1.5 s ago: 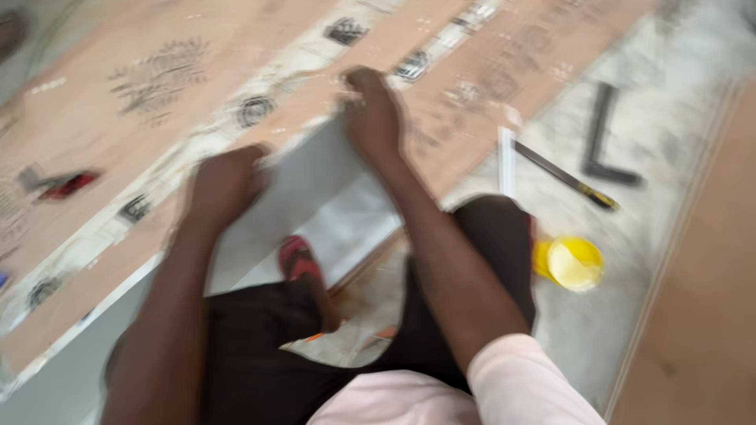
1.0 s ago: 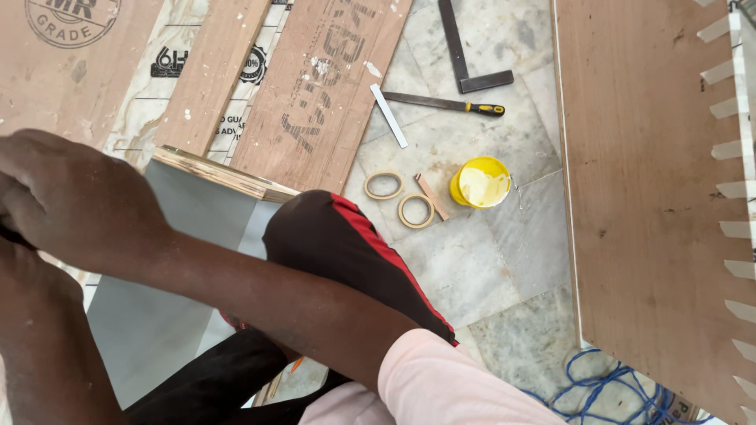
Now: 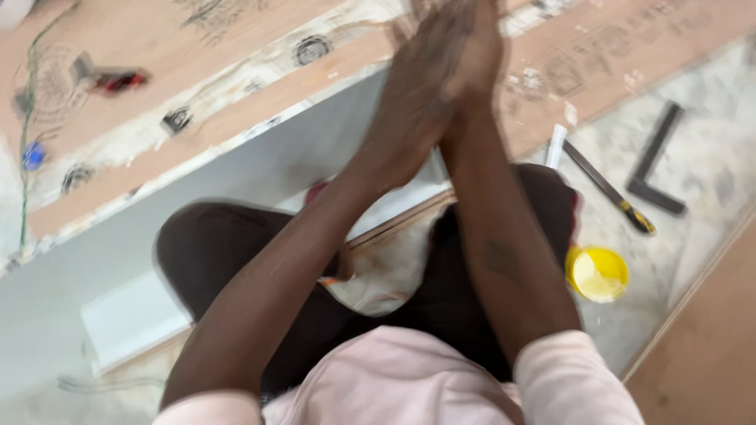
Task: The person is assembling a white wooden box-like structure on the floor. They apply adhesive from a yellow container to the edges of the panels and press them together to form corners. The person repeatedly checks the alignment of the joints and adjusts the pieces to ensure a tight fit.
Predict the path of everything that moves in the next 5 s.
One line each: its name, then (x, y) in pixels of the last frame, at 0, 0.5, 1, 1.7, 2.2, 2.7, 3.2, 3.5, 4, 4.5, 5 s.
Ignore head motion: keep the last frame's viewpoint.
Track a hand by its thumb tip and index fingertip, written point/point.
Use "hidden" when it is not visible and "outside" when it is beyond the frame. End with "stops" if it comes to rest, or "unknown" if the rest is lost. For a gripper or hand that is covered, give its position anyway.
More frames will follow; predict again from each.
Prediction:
masking tape roll: hidden hidden hidden (543, 249) (653, 135) (463, 111) (355, 101) (418, 131) (432, 129) (439, 124) (485, 127)
left hand: (451, 83)/(449, 30) (205, 144)/(202, 127) unknown

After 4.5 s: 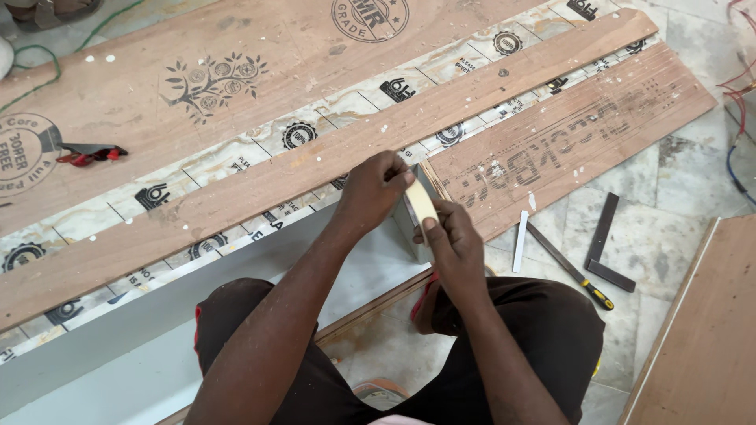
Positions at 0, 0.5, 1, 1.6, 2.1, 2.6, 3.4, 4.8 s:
masking tape roll: (418, 208) (456, 213) (496, 218) hidden hidden hidden hidden hidden
left hand: (412, 176)/(405, 176) (427, 138)/(417, 139) (425, 144)/(416, 147) (424, 145)/(416, 147) (424, 143)/(415, 146) (424, 146)/(415, 148) (425, 144)/(412, 151) (442, 171)/(427, 162)
right hand: (429, 219)/(426, 207) (453, 191)/(446, 179) (445, 184)/(440, 184) (443, 196)/(434, 173) (443, 203)/(434, 174) (447, 204)/(435, 173) (447, 195)/(435, 172) (451, 191)/(455, 179)

